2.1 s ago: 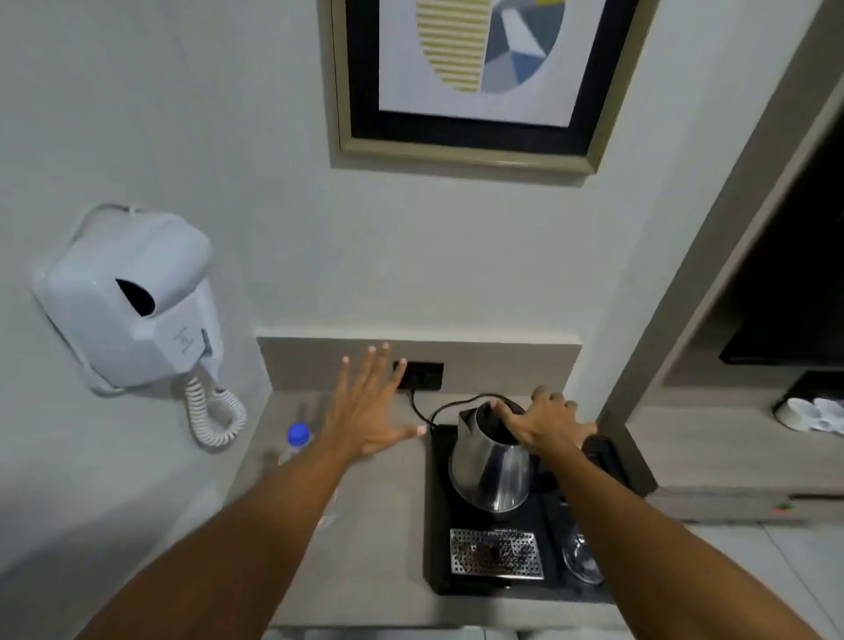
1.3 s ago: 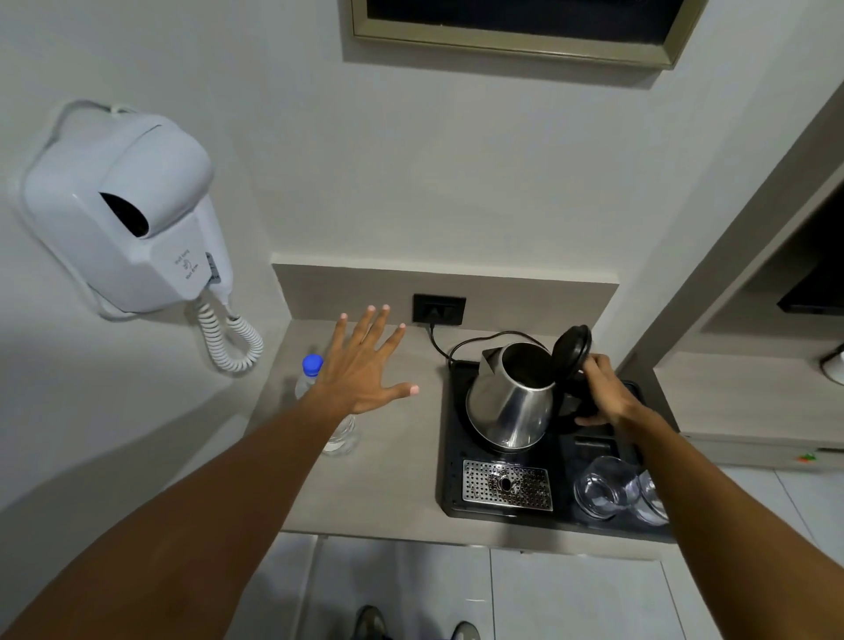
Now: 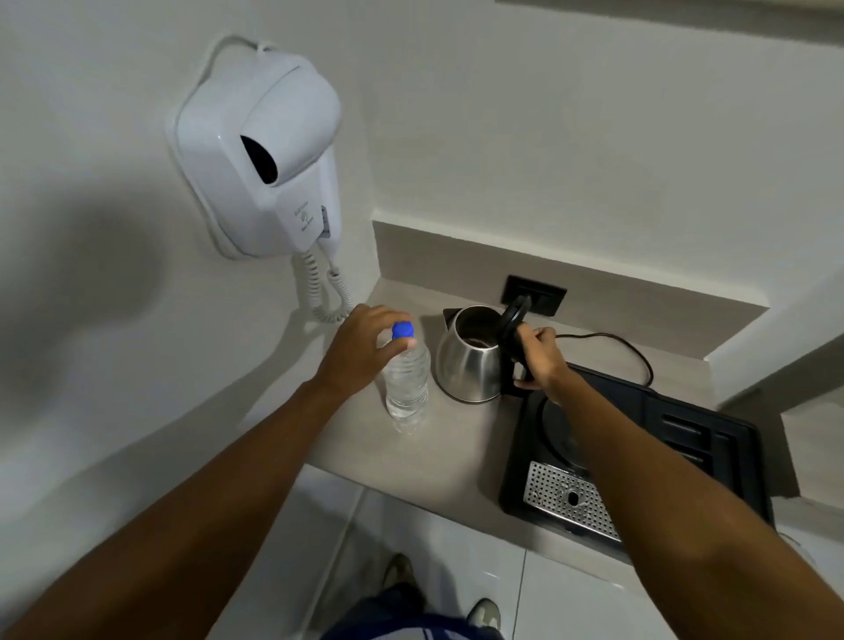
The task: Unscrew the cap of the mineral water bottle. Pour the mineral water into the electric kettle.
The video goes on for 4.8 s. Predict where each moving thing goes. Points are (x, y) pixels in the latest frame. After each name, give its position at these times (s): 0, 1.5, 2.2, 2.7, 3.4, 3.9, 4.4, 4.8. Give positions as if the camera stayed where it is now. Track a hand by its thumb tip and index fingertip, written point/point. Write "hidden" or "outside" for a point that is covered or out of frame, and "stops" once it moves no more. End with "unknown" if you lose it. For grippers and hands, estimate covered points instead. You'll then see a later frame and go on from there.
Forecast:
blue bottle cap: (402, 330) (446, 457) stops
left hand: (413, 332)/(408, 318) (428, 390)/(408, 351) (451, 373)/(445, 341) (447, 381)/(419, 368) (449, 380)/(413, 362) stops

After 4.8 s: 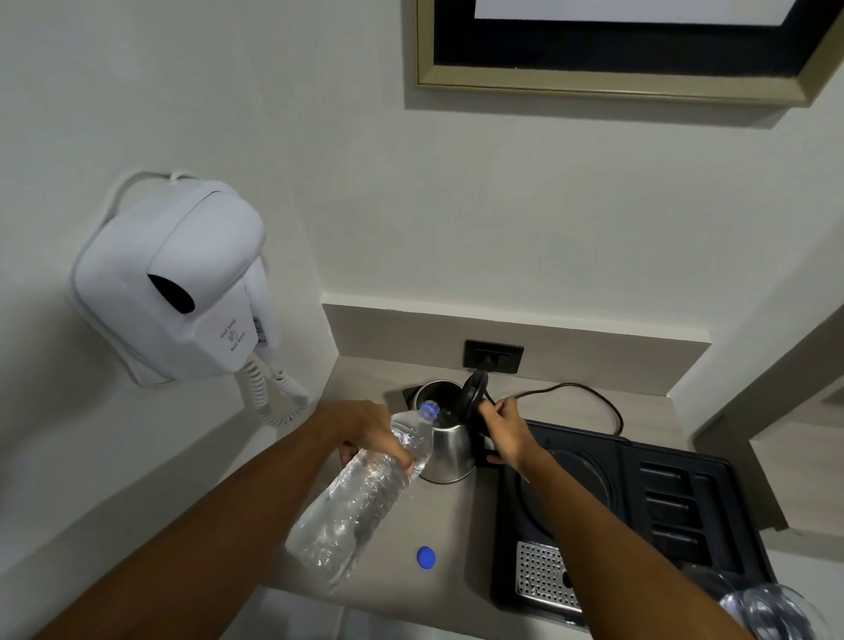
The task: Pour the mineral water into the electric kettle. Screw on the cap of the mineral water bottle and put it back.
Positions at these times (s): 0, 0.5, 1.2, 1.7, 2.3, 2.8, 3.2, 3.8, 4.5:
clear plastic water bottle: (363, 497) (363, 491) (379, 473) (357, 457) (361, 463) stops
blue bottle cap: (426, 558) (426, 558) (426, 558) (426, 558) (426, 558) (418, 522) (347, 421) (347, 423) hidden
left hand: (412, 477)/(375, 454) (412, 472)/(376, 451) (406, 469)/(388, 417) (385, 468)/(346, 432) (425, 542)/(394, 524) (416, 521)/(418, 500) (354, 428)/(347, 408) (357, 423)/(348, 407) (410, 398)/(409, 373)
right hand: (477, 398)/(489, 414) (477, 399)/(488, 414) (477, 398)/(489, 415) (478, 398)/(490, 415) (478, 398)/(486, 414) (481, 398)/(487, 414) (478, 398)/(485, 412) (477, 401)/(484, 414) (433, 401)/(477, 404)

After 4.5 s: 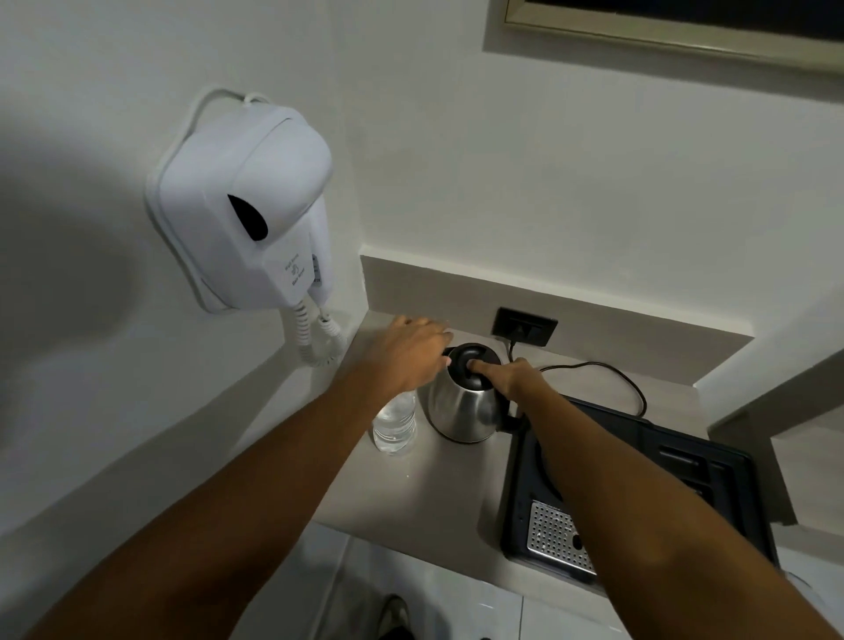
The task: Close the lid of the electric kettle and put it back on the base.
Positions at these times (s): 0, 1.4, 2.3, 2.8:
stainless steel electric kettle: (467, 395) (612, 459) (620, 460) (619, 459)
left hand: (450, 355)/(450, 331) (624, 446)/(626, 407) (627, 443)/(622, 388) (626, 441)/(619, 388)
right hand: (468, 361)/(507, 370) (655, 429)/(680, 427) (706, 440)/(687, 444) (708, 437)/(679, 437)

